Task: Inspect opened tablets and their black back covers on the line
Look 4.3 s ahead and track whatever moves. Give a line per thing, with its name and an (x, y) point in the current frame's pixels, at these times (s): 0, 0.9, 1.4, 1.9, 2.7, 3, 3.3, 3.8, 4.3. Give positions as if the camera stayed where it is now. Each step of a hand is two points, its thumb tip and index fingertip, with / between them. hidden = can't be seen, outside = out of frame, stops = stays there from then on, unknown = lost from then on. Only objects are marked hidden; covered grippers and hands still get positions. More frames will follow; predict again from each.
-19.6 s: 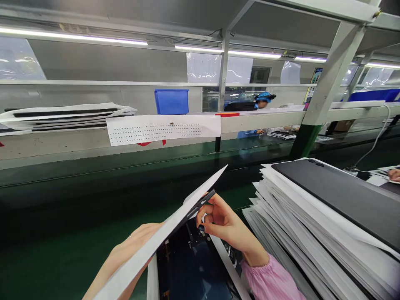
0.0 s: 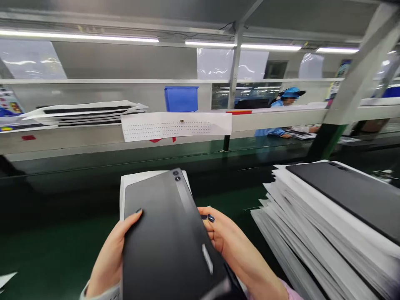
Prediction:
black tablet back cover with blue film inside: (168, 242) (212, 191) (178, 226) (182, 232) (179, 237) (187, 238) (194, 239) (197, 243) (199, 236)
white foam protective sheet: (141, 178) (158, 237) (144, 251) (128, 248) (120, 257) (125, 262) (132, 265) (131, 266) (141, 253)
left hand: (145, 218)/(146, 219) (131, 208)/(146, 198) (153, 216)/(159, 207) (142, 225)/(152, 218) (134, 223)/(153, 210) (138, 225)/(161, 214) (141, 229)/(157, 224) (136, 237)/(151, 232) (151, 244)/(161, 221)
right hand: (205, 214)/(193, 214) (244, 198)/(241, 201) (185, 280)/(156, 269) (214, 215)/(204, 223) (204, 231)/(196, 225) (219, 220)/(218, 190) (224, 229)/(215, 212) (228, 225)/(218, 211) (224, 215)/(218, 201)

